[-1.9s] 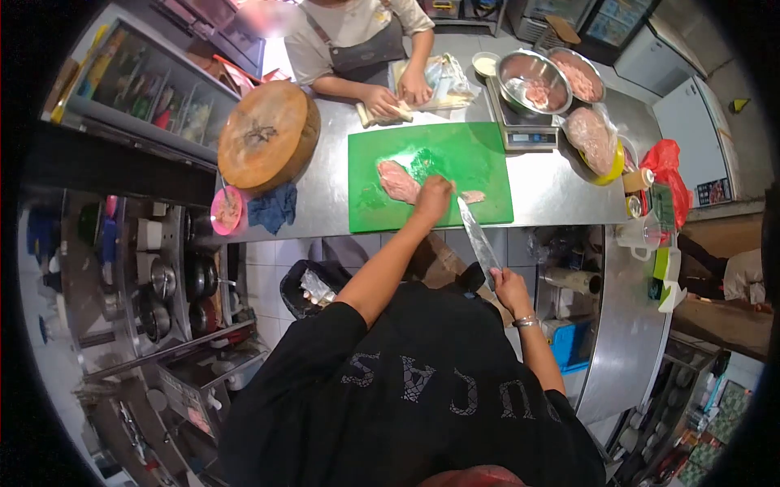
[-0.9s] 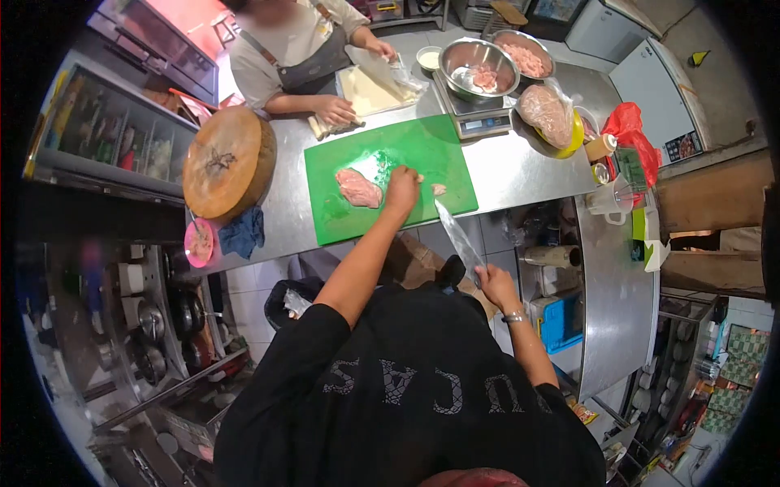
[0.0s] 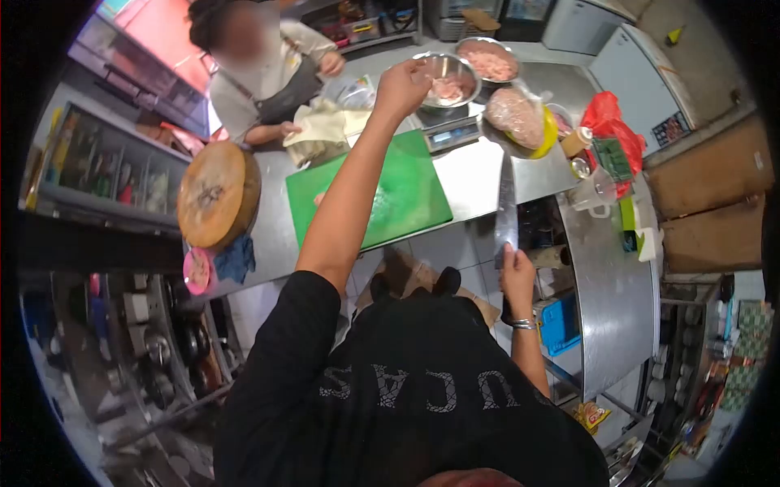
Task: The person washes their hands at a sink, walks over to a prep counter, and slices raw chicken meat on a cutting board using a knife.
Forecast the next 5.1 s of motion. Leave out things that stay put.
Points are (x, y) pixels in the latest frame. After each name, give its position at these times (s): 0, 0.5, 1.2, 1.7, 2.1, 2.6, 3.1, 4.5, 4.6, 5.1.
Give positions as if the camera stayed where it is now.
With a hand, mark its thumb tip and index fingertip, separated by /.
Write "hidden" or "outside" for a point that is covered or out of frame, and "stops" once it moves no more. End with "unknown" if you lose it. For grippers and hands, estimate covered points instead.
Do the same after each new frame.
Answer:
large chef's knife: (507, 213) (455, 229) (439, 229) (382, 204) (358, 198) (359, 222) (360, 239) (434, 217) (435, 219) (429, 221)
large raw chicken fillet: (321, 198) (340, 212) (345, 199) (355, 201) (351, 203) (351, 201) (353, 208) stops
raw chicken slice: hidden hidden hidden hidden hidden hidden (328, 226) (408, 202) stops
left hand: (431, 80)/(419, 67) (335, 207)/(315, 193) (342, 193)/(329, 187) (351, 202)/(342, 200) (346, 201)/(343, 204) (338, 198)/(336, 201) (315, 220)/(315, 222) (422, 219)/(404, 198) stops
right hand: (506, 248)/(506, 262) (477, 249)/(488, 257) (467, 254)/(473, 249) (398, 231)/(406, 226) (370, 219)/(380, 214) (377, 240)/(386, 236) (389, 258)/(394, 252) (451, 239)/(457, 250) stops

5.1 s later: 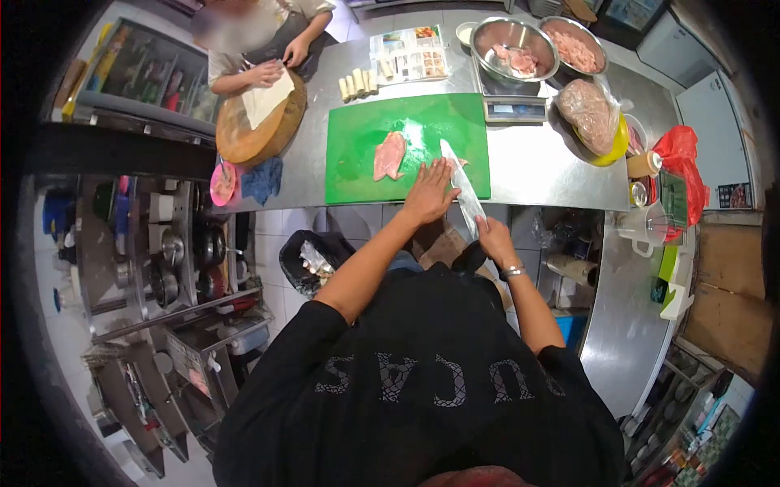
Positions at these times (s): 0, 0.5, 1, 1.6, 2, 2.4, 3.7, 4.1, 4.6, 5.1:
large chef's knife: (464, 192) (455, 197) (443, 230) (466, 201) (456, 196) (492, 206) (479, 203) (559, 180) (508, 218) (470, 197)
raw chicken slice: (451, 167) (450, 167) (450, 167) (449, 168) (450, 169) (451, 170) (451, 156) (507, 28) hidden hidden
left hand: (458, 190)/(447, 161) (463, 196)/(448, 165) (460, 189)/(447, 161) (436, 184)/(437, 180) (435, 181)/(436, 177) (444, 173)/(445, 166) (460, 163)/(455, 158) (510, 39)/(499, 24) (398, 152)/(394, 130) (403, 157)/(400, 140)
right hand: (478, 218)/(484, 230) (465, 214)/(471, 226) (457, 236)/(467, 246) (485, 223)/(493, 234) (474, 218)/(485, 227) (509, 236)/(518, 249) (496, 223)/(503, 235) (557, 225)/(555, 239) (521, 259)/(527, 274) (475, 238)/(481, 255)

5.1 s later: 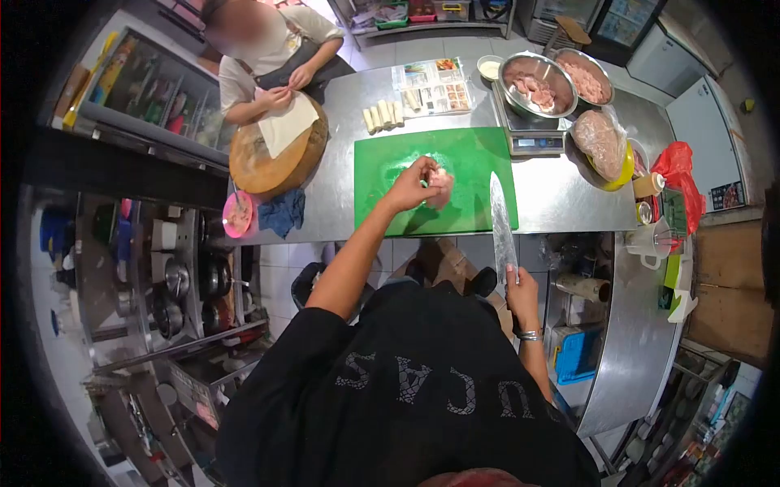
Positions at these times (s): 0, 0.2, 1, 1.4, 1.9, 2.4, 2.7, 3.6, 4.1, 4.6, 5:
large chef's knife: (502, 229) (501, 229) (429, 180) (411, 177) (444, 207) (464, 231) (428, 220) (487, 226) (478, 209) (467, 207) (457, 208)
small chicken trimming: hidden hidden hidden hidden (419, 195) (347, 260) (308, 305) hidden hidden hidden hidden
left hand: (443, 193)/(438, 176) (442, 182)/(437, 177) (423, 193)/(418, 191) (421, 192)/(414, 193) (418, 194)/(413, 194) (347, 262)/(344, 260) (305, 303)/(303, 300) (447, 222)/(452, 191) (460, 221)/(461, 181) (457, 222)/(462, 181) (457, 227)/(461, 181)
right hand: (509, 267)/(514, 283) (505, 266)/(508, 282) (453, 205)/(461, 204) (436, 197)/(445, 193) (473, 226)/(478, 223) (485, 264)/(496, 267) (452, 253)/(463, 253) (486, 252)/(479, 261) (481, 239)/(476, 258) (470, 237)/(466, 257) (460, 238)/(456, 258)

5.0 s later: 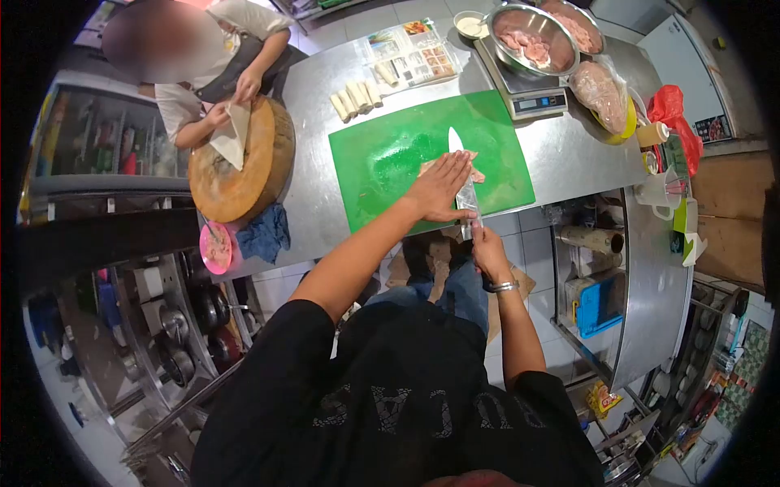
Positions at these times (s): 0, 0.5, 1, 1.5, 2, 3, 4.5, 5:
large chef's knife: (466, 191) (455, 201) (437, 198) (481, 234) (486, 182) (485, 164) (463, 205) (474, 235)
large raw chicken fillet: (451, 170) (451, 172) (452, 173) (395, 159) (383, 164) stops
thin raw chicken cutlet: hidden hidden hidden (446, 173) (445, 175) (456, 181) stops
right hand: (476, 225)/(474, 247) (464, 230)/(465, 251) (451, 234)/(450, 244) (500, 274)/(503, 286) (517, 192)/(528, 189) (513, 168)/(515, 160) (479, 227)/(487, 237) (498, 260)/(509, 265)

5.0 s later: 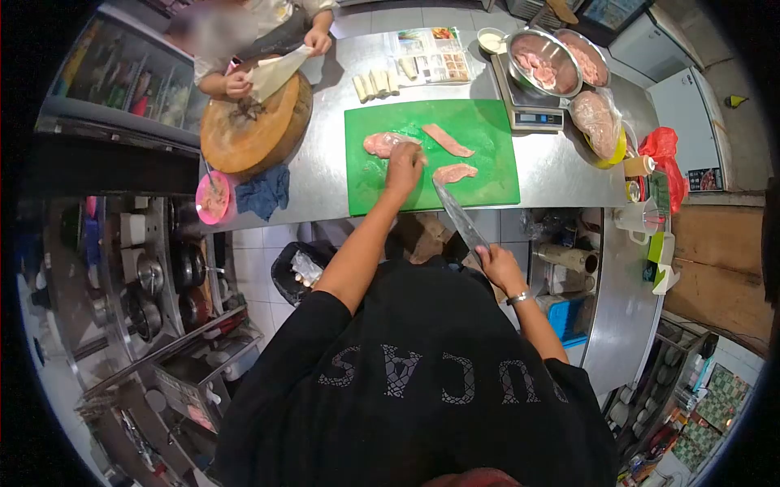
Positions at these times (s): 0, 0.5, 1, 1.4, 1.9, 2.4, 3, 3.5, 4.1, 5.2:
large chef's knife: (461, 222) (470, 207) (467, 217) (480, 213) (475, 223) (480, 213) (490, 224) (465, 208) (466, 214) (585, 211)
thin raw chicken cutlet: (455, 173) (457, 171) (458, 173) (463, 172) (460, 172) (462, 171) (449, 170) (443, 171) (452, 171) (548, 50)
left hand: (421, 160)/(421, 155) (436, 178)/(437, 172) (436, 173)/(434, 169) (450, 181)/(451, 172) (447, 170)/(445, 167) (460, 179)/(457, 173) (438, 173)/(436, 170) (429, 175)/(425, 172) (426, 167)/(423, 161) (549, 64)/(537, 48)
right hand: (479, 246)/(488, 255) (483, 231)/(490, 245) (484, 242)/(492, 253) (492, 239)/(497, 250) (489, 250)/(497, 260) (491, 234)/(495, 248) (495, 253)/(502, 266) (478, 237)/(487, 248) (479, 245)/(488, 252) (568, 251)/(560, 260)

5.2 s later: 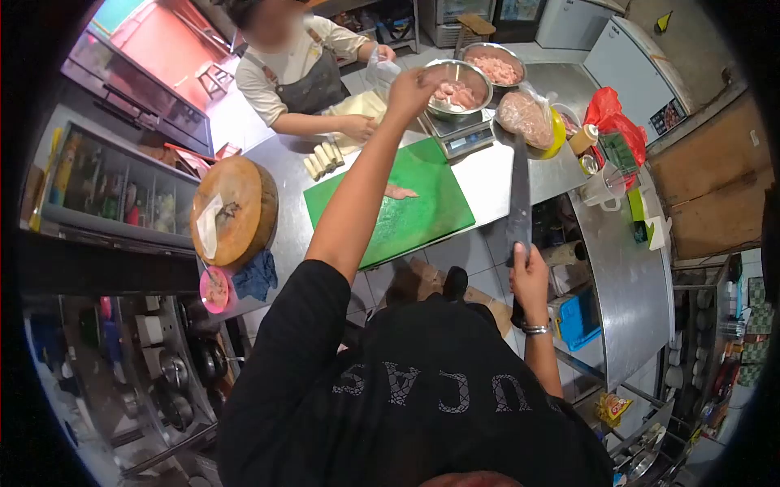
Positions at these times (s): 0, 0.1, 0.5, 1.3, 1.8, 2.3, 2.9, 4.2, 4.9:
large chef's knife: (520, 205) (528, 219) (484, 253) (479, 234) (445, 229) (430, 241) (430, 254) (460, 246) (439, 221)
long raw chicken strip: (400, 192) (400, 192) (395, 193) (410, 190) (411, 218) (415, 216) (415, 216) (419, 212) (421, 207)
left hand: (439, 90)/(427, 80) (409, 126)/(399, 119) (381, 191)/(374, 186) (414, 190)/(413, 193) (381, 229)/(380, 228) (400, 232)/(400, 227) (393, 227)/(396, 224) (377, 222)/(374, 217) (415, 220)/(412, 215)
right hand: (517, 247)/(516, 258) (523, 262)/(524, 268) (501, 289)/(504, 284) (488, 262)/(495, 275) (456, 254)/(469, 263) (445, 262)/(459, 270) (449, 270)/(464, 276) (487, 255)/(502, 259) (464, 236)/(479, 240)

